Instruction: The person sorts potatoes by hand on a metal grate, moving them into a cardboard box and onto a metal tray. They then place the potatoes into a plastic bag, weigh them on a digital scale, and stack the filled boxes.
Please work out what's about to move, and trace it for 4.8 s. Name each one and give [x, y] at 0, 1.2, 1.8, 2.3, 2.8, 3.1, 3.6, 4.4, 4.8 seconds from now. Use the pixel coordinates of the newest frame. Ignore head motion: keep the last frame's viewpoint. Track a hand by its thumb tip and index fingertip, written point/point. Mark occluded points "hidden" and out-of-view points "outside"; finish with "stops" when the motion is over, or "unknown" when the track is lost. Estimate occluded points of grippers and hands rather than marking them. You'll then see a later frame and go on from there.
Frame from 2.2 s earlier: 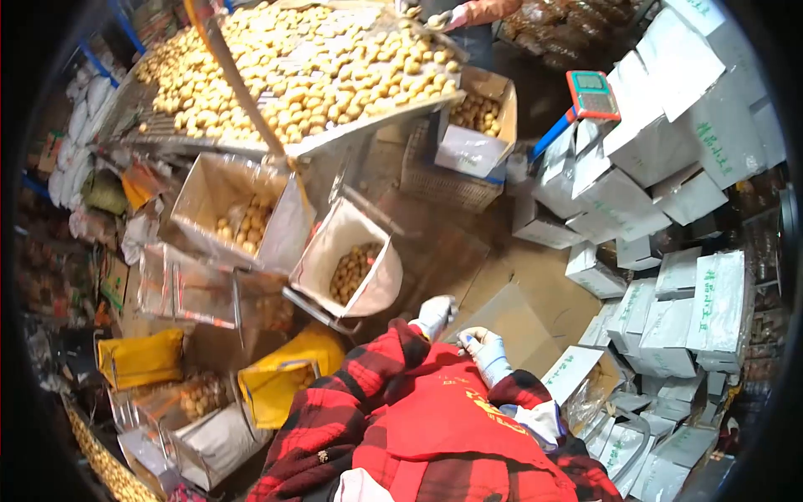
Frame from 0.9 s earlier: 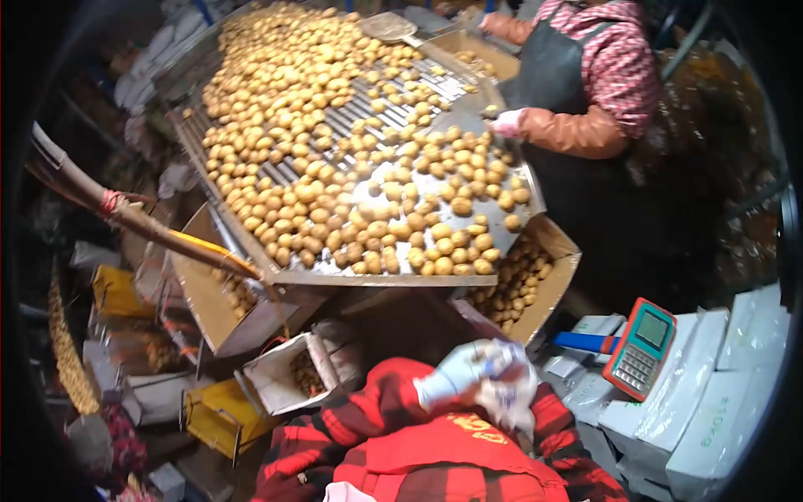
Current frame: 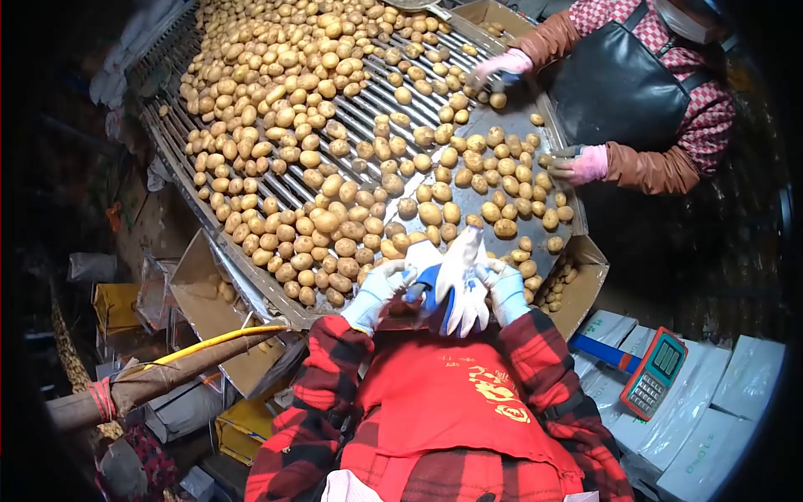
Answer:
white and blue work glove: [462, 286] [485, 236] [542, 303] [533, 290] [398, 383] [416, 350] [411, 357] [429, 367] [486, 362]
white and blue work glove: [430, 274] [441, 285] stops
round yellow potato: hidden hidden hidden hidden [352, 402] [286, 401] [120, 352] hidden hidden
left hand: [413, 269]/[417, 265] [502, 281]/[499, 264] [437, 167]/[429, 144] [467, 212]/[457, 199] [338, 409]/[349, 394] [274, 410]/[284, 396] [162, 346]/[167, 332] [434, 373]/[422, 353] [478, 361]/[476, 348]
right hand: [474, 266]/[472, 260] [498, 282]/[499, 247] [558, 319]/[563, 306] [554, 304]/[558, 289] [430, 373]/[416, 360] [441, 349]/[431, 333] [429, 360]/[426, 347] [440, 368]/[434, 356] [490, 357]/[490, 339]

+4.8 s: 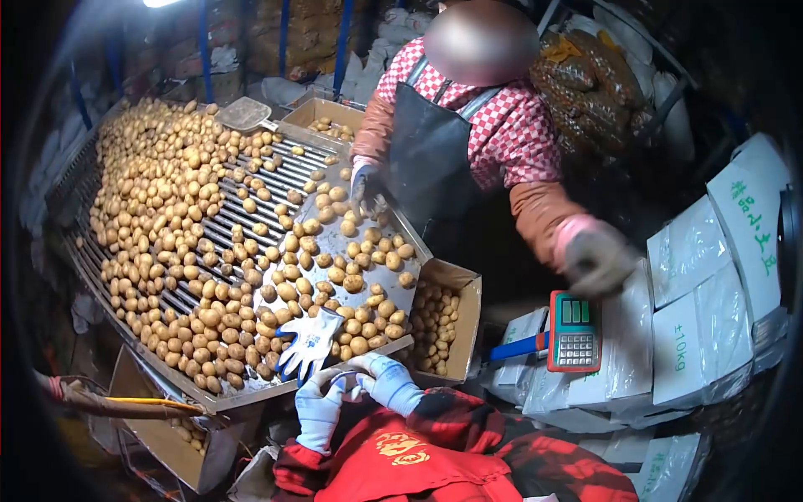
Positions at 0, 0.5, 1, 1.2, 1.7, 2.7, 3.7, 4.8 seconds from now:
white and blue work glove: [353, 383] [375, 373] [393, 295] [378, 252] [418, 277] [312, 249] [348, 324] [358, 299]
left hand: [342, 382]/[337, 372] [375, 354]/[380, 348] [391, 289]/[395, 288] [370, 260]/[375, 264] [418, 275]/[423, 281] [357, 274]/[360, 267] [355, 329]/[365, 332] [377, 288]/[384, 287]
right hand: [355, 377]/[349, 363] [378, 373]/[369, 351] [512, 267]/[463, 257] [521, 282]/[470, 285] [397, 364]/[379, 336] [500, 286]/[493, 275] [364, 327]/[356, 321] [361, 318]/[355, 294]

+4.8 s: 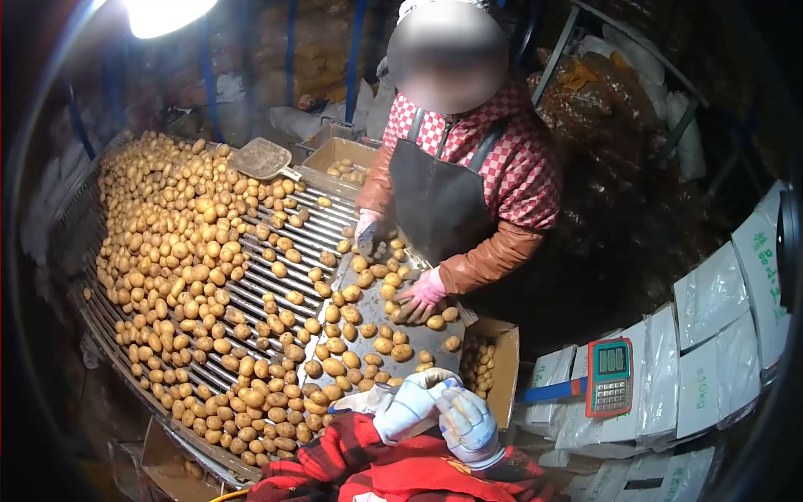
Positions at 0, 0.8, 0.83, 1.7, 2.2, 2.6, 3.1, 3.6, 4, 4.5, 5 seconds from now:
white and blue work glove: [435, 399] [439, 383] [438, 375] [419, 399] [461, 387] [489, 390] [466, 393] [474, 395] [451, 391] [463, 388] [440, 413]
left hand: [451, 384]/[455, 379] [460, 411]/[468, 398] [460, 410]/[468, 397] [482, 423]/[498, 410] [497, 457]/[513, 446] [496, 458]/[503, 449] [491, 434]/[494, 428] [492, 460]/[496, 452] [493, 449]/[496, 441] [510, 445]/[509, 439] [466, 443]/[460, 435]
right hand: [442, 418]/[438, 401] [461, 411]/[452, 401] [462, 410]/[453, 400] [462, 415]/[455, 405] [462, 408]/[460, 391] [470, 407]/[483, 377] [434, 399]/[445, 377] [445, 393]/[435, 363] [425, 393]/[416, 369] [429, 393]/[425, 376] [422, 414]/[428, 402]

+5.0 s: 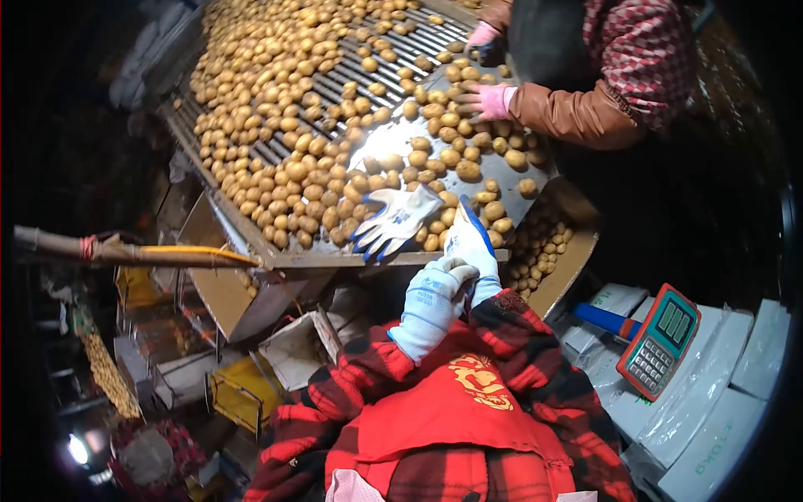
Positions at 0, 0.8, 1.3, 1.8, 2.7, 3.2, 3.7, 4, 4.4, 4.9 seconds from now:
white and blue work glove: [397, 220] [397, 220] [397, 220] [397, 220] [397, 220] [397, 220] [397, 220] [397, 220] [397, 220] [435, 227]
left hand: [474, 287]/[474, 273] [451, 287]/[454, 279] [448, 299]/[448, 282] [452, 285]/[455, 288] [595, 141]/[594, 134] [529, 327]/[516, 317] [476, 290]/[469, 296] [481, 313]/[467, 301] [448, 310]/[448, 300] [440, 223]/[437, 217]
right hand: [454, 239]/[467, 228] [448, 209]/[438, 202] [479, 206]/[456, 203] [440, 207]/[442, 193] [531, 62]/[520, 55] [548, 169]/[531, 143] [473, 224]/[466, 210] [503, 162]/[482, 144] [444, 208]/[445, 185] [462, 251]/[484, 227]

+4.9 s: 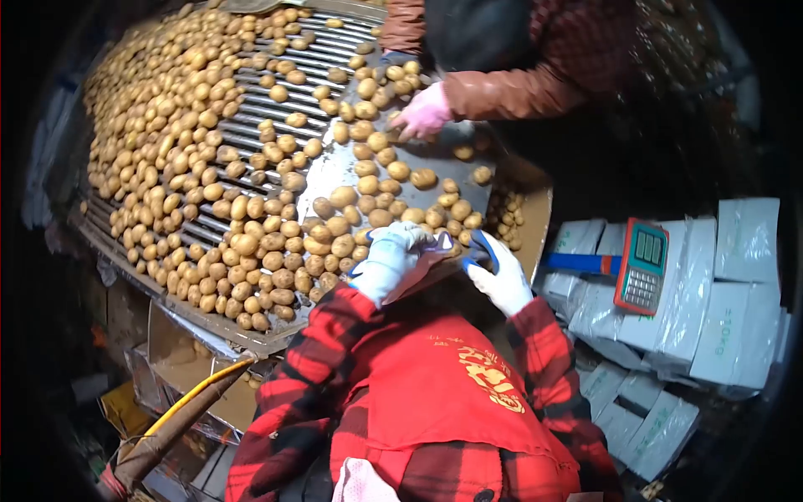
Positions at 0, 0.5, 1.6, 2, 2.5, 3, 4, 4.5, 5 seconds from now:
white and blue work glove: [424, 255] [446, 264] [476, 308] [482, 252] [564, 306] [575, 318] [561, 299] [468, 278] [476, 319]
left hand: [432, 252]/[428, 247] [448, 271]/[439, 260] [487, 314]/[490, 318] [477, 257]/[478, 232] [562, 307]/[569, 294] [588, 300]/[590, 311] [576, 283]/[577, 273] [492, 281]/[493, 255] [484, 296]/[479, 280]
right hand: [466, 271]/[474, 239] [467, 292]/[466, 266] [491, 313]/[486, 299] [502, 318]/[502, 291] [544, 336]/[553, 311] [552, 351]/[565, 330] [536, 355]/[540, 346] [492, 342]/[497, 316] [497, 373]/[488, 371]

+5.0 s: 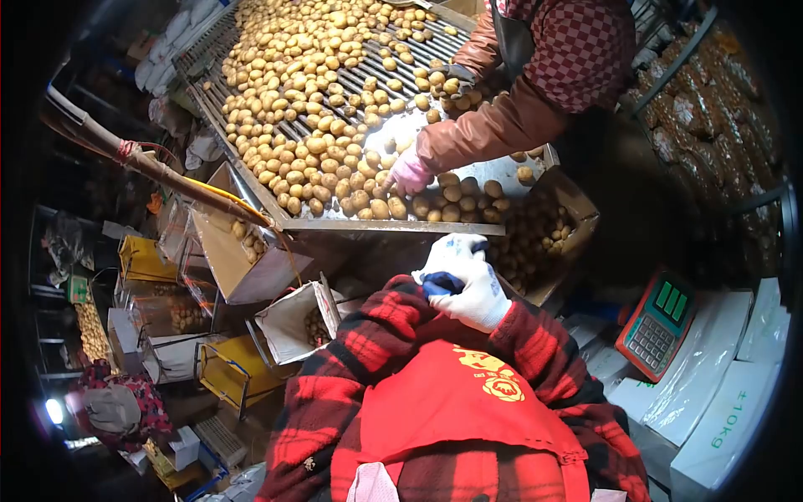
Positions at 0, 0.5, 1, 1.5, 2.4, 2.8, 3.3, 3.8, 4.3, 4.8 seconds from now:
white and blue work glove: [454, 256] [386, 213] hidden hidden hidden hidden hidden hidden hidden hidden
small yellow potato: hidden hidden hidden hidden hidden hidden hidden [417, 178] [378, 208] [336, 210]
left hand: [474, 250]/[477, 236] [401, 184]/[410, 178] [404, 201]/[407, 191] [429, 199]/[453, 207] [441, 225]/[444, 218] [365, 253]/[372, 236] [375, 223]/[386, 223] [378, 199]/[395, 205] [384, 188]/[395, 188] [334, 189]/[351, 191]
right hand: [439, 288]/[430, 276] [387, 291]/[394, 286] [366, 290]/[375, 285] [378, 288]/[391, 288] [440, 260]/[443, 287] [495, 241]/[497, 229] [440, 205]/[439, 188] [417, 187]/[416, 169] [440, 171]/[445, 159] [364, 178]/[359, 168]

